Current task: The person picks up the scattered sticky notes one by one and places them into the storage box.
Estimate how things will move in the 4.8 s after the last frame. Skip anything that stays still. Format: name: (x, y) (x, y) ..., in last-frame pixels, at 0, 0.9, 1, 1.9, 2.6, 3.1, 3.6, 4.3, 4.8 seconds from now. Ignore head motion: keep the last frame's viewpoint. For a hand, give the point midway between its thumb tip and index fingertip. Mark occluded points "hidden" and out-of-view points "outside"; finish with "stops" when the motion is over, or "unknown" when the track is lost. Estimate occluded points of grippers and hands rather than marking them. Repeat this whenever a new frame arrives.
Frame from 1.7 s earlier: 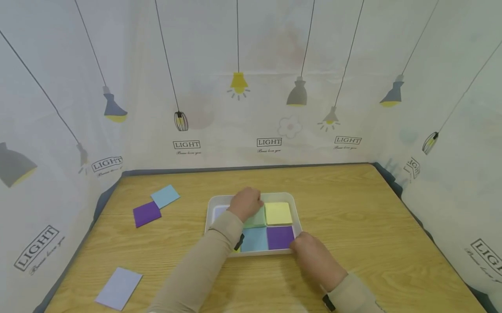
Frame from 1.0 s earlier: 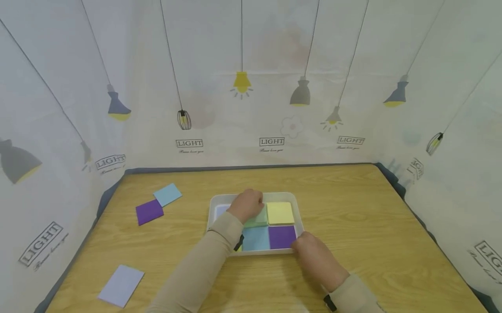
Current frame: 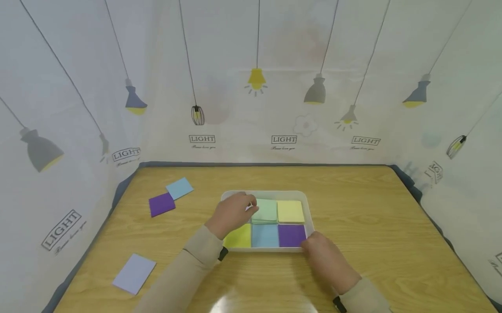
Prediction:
lavender sticky note pad: (134, 274) (134, 274) (134, 274) (134, 274) (137, 274) (137, 277) (137, 277) (154, 258) (185, 242)
left hand: (258, 206) (223, 219) (217, 223) (166, 248) (157, 255) (156, 255) (158, 254) (176, 236) (202, 221)

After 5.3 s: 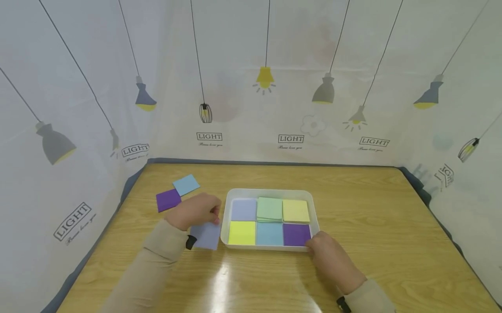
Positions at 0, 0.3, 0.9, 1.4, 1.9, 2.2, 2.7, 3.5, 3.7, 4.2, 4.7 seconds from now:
lavender sticky note pad: (206, 236) (213, 232) (244, 223) (258, 228) (267, 230) (269, 232) (270, 234) (261, 223) (254, 215) (246, 208) (245, 208)
left hand: (220, 216) (226, 214) (256, 208) (269, 212) (277, 214) (279, 216) (278, 218) (267, 207) (260, 198) (251, 195) (253, 194)

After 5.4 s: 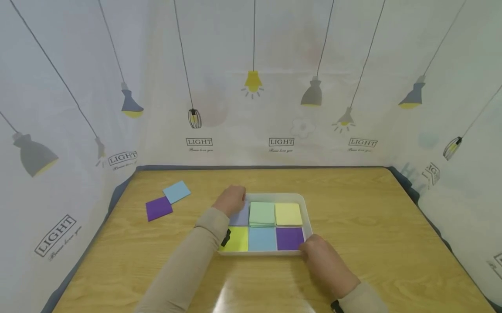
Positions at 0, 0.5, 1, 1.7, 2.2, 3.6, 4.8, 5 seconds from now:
light blue sticky note pad: (177, 192) (177, 192) (177, 192) (177, 192) (177, 192) (181, 190) (189, 196) (189, 196)
left hand: (244, 199) (245, 200) (246, 199) (231, 191) (213, 191) (185, 188) (187, 182) (189, 184)

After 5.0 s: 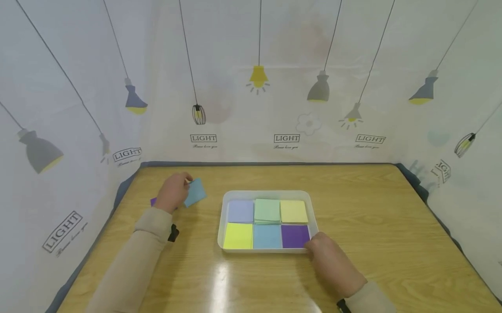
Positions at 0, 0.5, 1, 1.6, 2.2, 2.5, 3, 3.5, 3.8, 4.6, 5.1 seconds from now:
light blue sticky note pad: (194, 193) (196, 198) (203, 199) (221, 201) (246, 211) (253, 217) (264, 228) (267, 233) stops
left hand: (194, 181) (197, 186) (204, 187) (222, 189) (245, 200) (254, 204) (265, 213) (268, 219) (268, 222) (269, 224) (256, 213)

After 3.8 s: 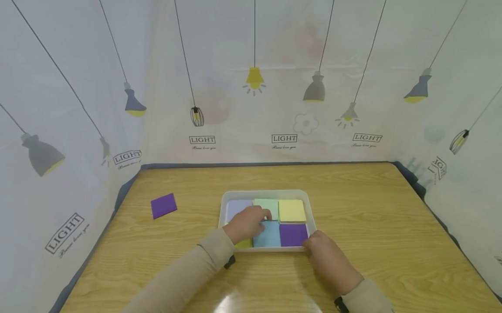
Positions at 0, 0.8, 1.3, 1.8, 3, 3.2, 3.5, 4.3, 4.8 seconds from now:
left hand: (267, 221) (267, 223) (254, 213) (240, 208) (186, 197) (178, 197) (172, 197) stops

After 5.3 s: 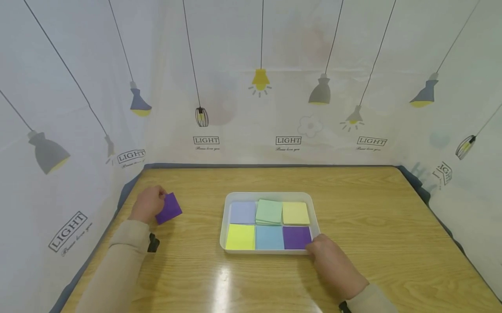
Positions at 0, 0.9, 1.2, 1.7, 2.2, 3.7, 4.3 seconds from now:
dark purple sticky note pad: (168, 208) (197, 206) (210, 207) (231, 208) (255, 210) (299, 230) (302, 236)
left hand: (170, 193) (195, 191) (209, 191) (229, 193) (252, 197) (297, 212) (301, 219)

